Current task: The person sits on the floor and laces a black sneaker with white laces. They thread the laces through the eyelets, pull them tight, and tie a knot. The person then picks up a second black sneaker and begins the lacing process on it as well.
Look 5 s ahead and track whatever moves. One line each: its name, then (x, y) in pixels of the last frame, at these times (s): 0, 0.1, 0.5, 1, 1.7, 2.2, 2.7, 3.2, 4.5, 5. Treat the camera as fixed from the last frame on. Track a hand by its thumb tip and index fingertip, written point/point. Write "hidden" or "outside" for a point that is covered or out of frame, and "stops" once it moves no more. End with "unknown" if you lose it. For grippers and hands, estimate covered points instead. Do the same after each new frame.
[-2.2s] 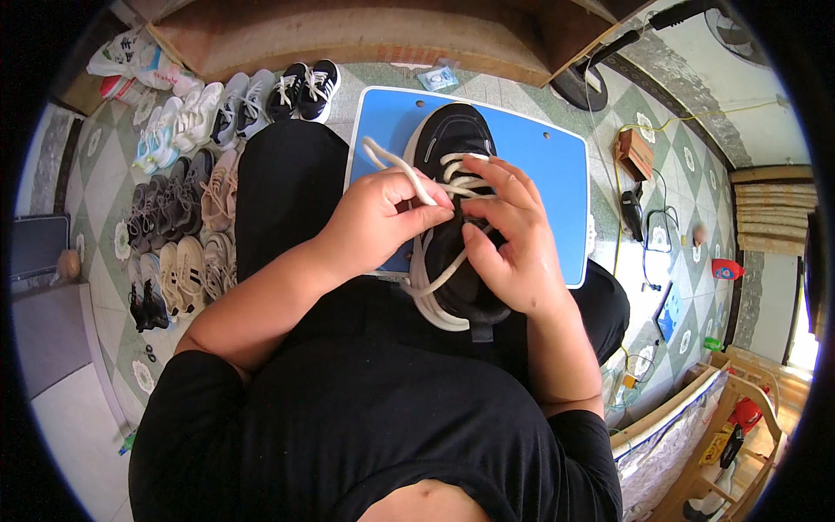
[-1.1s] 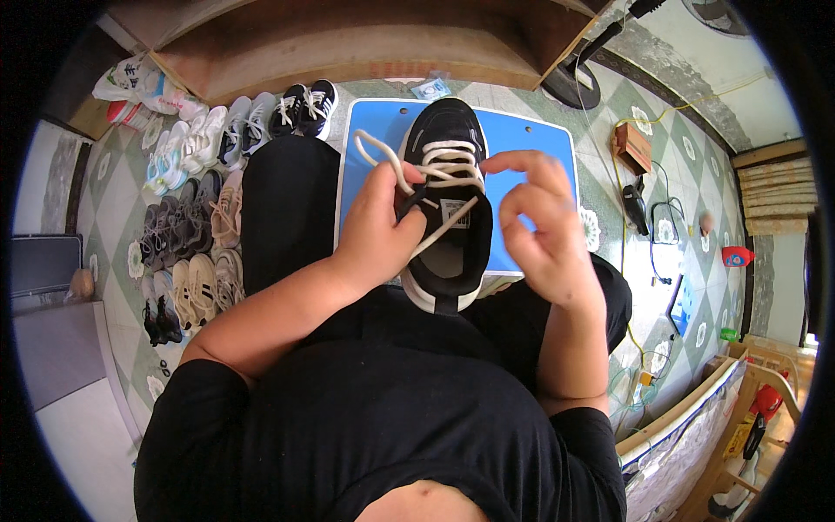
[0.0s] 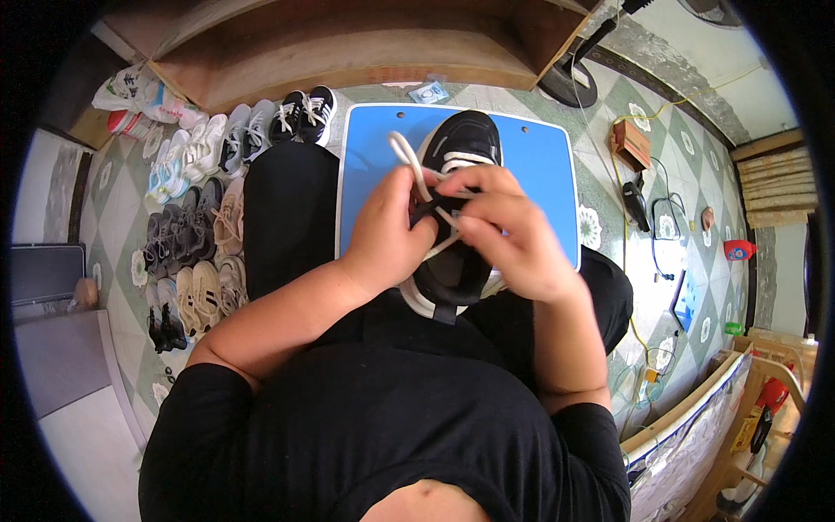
white shoelace: (446, 183) (457, 185) (451, 177) (454, 198) (475, 203) (489, 184) (473, 183) (501, 173) (500, 168) (497, 164)
left hand: (434, 214)/(431, 183) (429, 215)/(427, 183) (436, 213)/(433, 182) (430, 210)/(434, 176) (469, 236)/(457, 226) (353, 77)/(342, 165) (442, 215)/(422, 220) (482, 221)/(468, 215) (471, 221)/(467, 213) (470, 221)/(466, 209)
right hand: (468, 229)/(472, 230) (503, 235)/(505, 238) (452, 215)/(460, 200) (534, 391)/(549, 384) (476, 417)/(464, 402) (636, 208)/(612, 145) (586, 156)/(539, 156) (516, 199)/(511, 190) (508, 209)/(503, 211) (495, 213)/(495, 219)

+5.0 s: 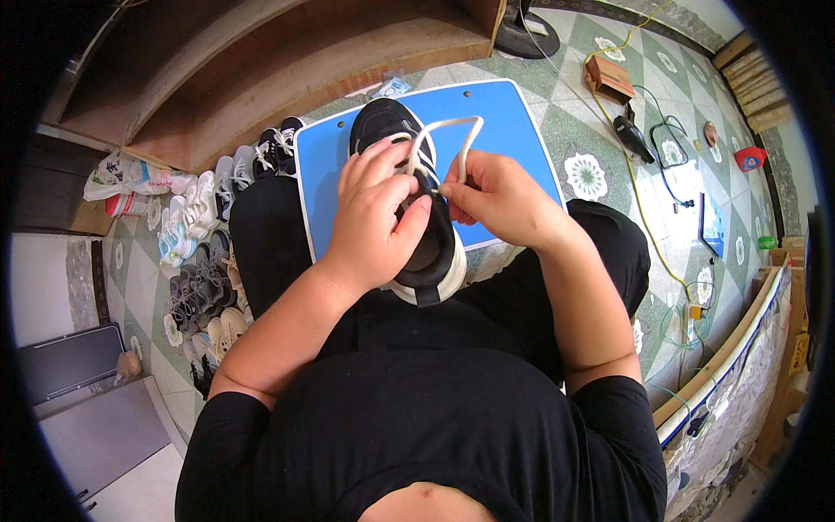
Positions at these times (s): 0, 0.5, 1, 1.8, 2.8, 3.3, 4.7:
black sneaker with white stripes: (408, 201) (407, 201) (405, 200) (391, 202) (388, 200) (385, 195) (395, 190)
white shoelace: (431, 138) (427, 140) (428, 150) (401, 157) (390, 153) (370, 174) (374, 158)
left hand: (420, 204)/(413, 193) (423, 201)/(416, 191) (412, 199)/(408, 193) (411, 207)/(396, 198) (405, 204)/(395, 204) (433, 326)/(421, 325) (355, 186)/(360, 184)
right hand: (443, 187)/(448, 193) (436, 167)/(451, 186) (433, 219)/(465, 215) (422, 196)/(448, 202) (419, 196)/(443, 207) (423, 190)/(446, 206) (392, 219)/(411, 192)

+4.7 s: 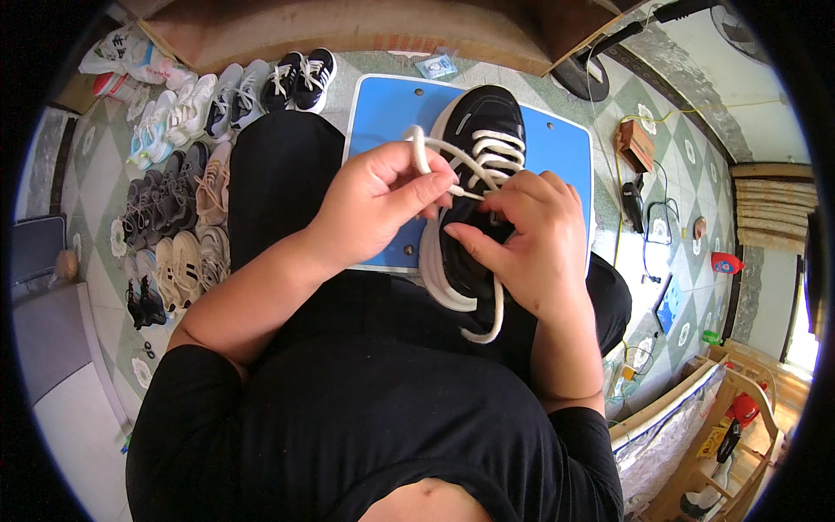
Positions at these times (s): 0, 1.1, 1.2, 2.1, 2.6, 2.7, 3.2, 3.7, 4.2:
white shoelace: (480, 164) (468, 162) (468, 162) (466, 162) (470, 159) (469, 160) (475, 160) (480, 179) (494, 201)
left hand: (446, 184)/(447, 182) (443, 204)/(442, 197) (440, 210)/(440, 203) (446, 218)/(449, 203) (454, 206)/(455, 192) (458, 208)/(460, 195) (475, 254)/(464, 187) (451, 213)/(449, 169) (445, 208)/(452, 155)
right hand: (463, 232)/(494, 214) (463, 249)/(480, 221) (462, 248)/(481, 222) (460, 247)/(480, 222) (477, 234)/(481, 212) (474, 232)/(477, 212) (473, 220)/(480, 218) (507, 218)/(522, 198) (597, 326)/(588, 322)

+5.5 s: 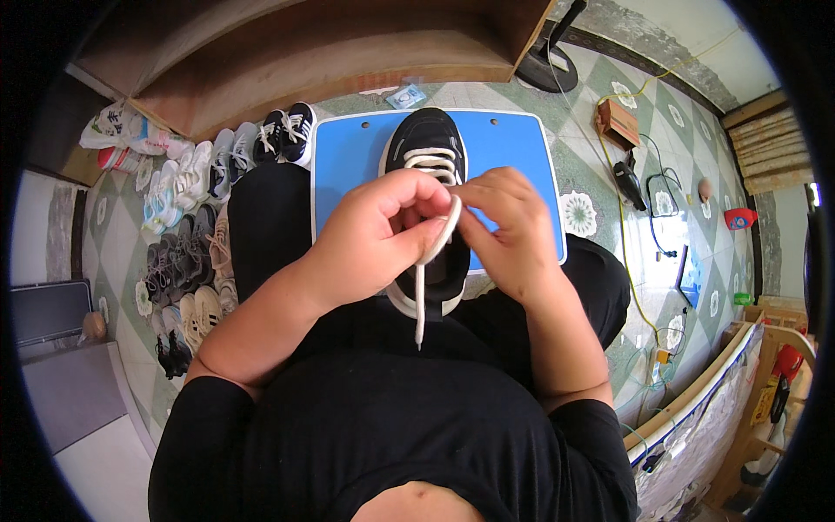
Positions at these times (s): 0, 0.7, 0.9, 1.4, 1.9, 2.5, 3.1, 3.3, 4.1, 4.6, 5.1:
black sneaker with white stripes: (425, 211) (425, 211) (425, 211) (436, 213) (428, 213) (448, 215) (431, 229) stops
white shoelace: (437, 189) (438, 184) (437, 191) (431, 191) (416, 190) (445, 191) (444, 203) (444, 198) stops
left hand: (445, 231)/(447, 209) (324, 137)/(339, 126) (324, 135)/(345, 123) (397, 218)/(388, 205) (398, 233)/(398, 244) (416, 205)/(410, 229) (387, 190)/(415, 199) (406, 183)/(422, 182) (434, 231)/(429, 209) (431, 231)/(415, 219) (434, 210)/(412, 201)
right hand: (457, 213)/(452, 194) (575, 167)/(552, 221) (565, 154)/(549, 206) (576, 141)/(566, 189) (482, 192)/(486, 173) (486, 239)/(500, 226) (492, 199)/(471, 216) (475, 192)/(458, 199) (444, 224)/(443, 213) (454, 201)/(455, 198) (438, 235)/(442, 215)

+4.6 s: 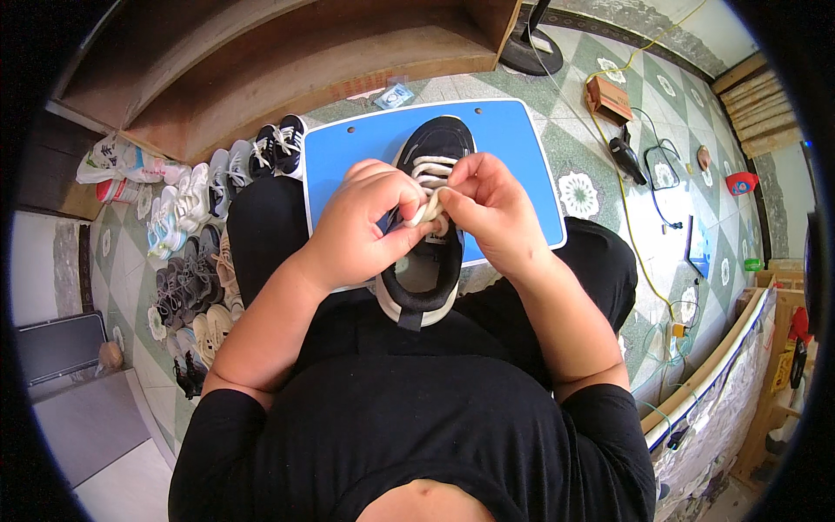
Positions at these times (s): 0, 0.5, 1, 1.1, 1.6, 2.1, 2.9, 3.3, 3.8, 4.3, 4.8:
black sneaker with white stripes: (427, 219) (427, 220) (428, 220) (429, 220) (425, 222) (422, 213) (346, 154) (195, 164) (288, 226) stops
white shoelace: (431, 196) (427, 192) (428, 189) (428, 188) (431, 185) (429, 191) (390, 134) (187, 152) (287, 222) stops
left hand: (424, 226)/(404, 215) (423, 204)/(400, 198) (424, 204)/(407, 194) (422, 200)/(407, 193) (424, 190)/(410, 190) (398, 190)/(396, 197) (369, 245)/(328, 187) (199, 214)/(195, 191) (287, 247)/(281, 242) (281, 256)/(281, 253) (279, 251)/(279, 254)
right hand: (441, 193)/(443, 191) (431, 229)/(432, 209) (443, 222)/(442, 211) (443, 219)/(443, 208) (443, 225)/(441, 213) (472, 225)/(481, 212) (422, 174)/(443, 187) (260, 195)/(247, 166) (296, 178)/(287, 158) (293, 172)/(287, 161) (291, 171)/(288, 167)

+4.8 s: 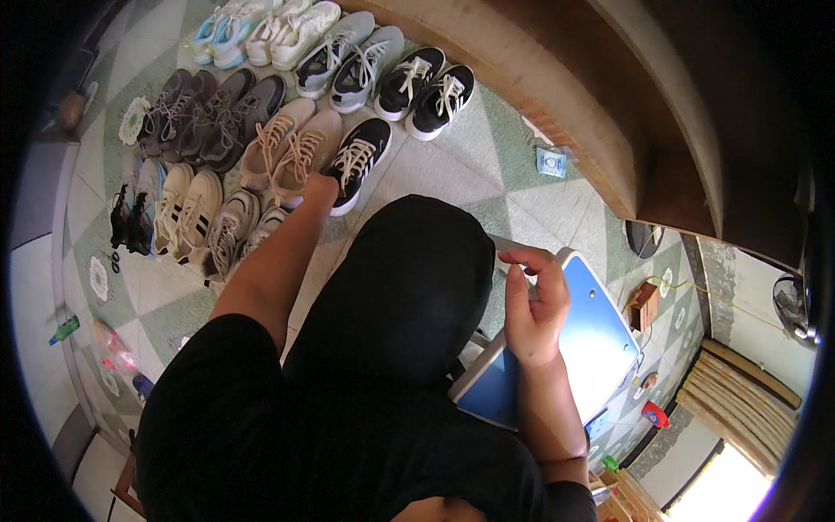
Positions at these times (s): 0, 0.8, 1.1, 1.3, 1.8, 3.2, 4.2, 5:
black sneaker with white stripes: hidden hidden hidden (561, 505) (483, 446) outside outside outside
white shoelace: hidden hidden hidden hidden hidden hidden (533, 436) (595, 458)
left hand: (328, 180)/(322, 177) (550, 431)/(588, 406) (578, 461)/(602, 439) (582, 488)/(599, 471) (558, 482)/(567, 479) (550, 436)/(565, 378) (568, 412)/(582, 404) (564, 428)/(578, 424)
right hand: (511, 269)/(512, 260) (559, 429)/(600, 411) (592, 463)/(603, 459) (564, 446)/(565, 440) (469, 415)/(471, 421) (551, 492)/(576, 451) (544, 439)/(562, 434) (622, 463)/(626, 449)

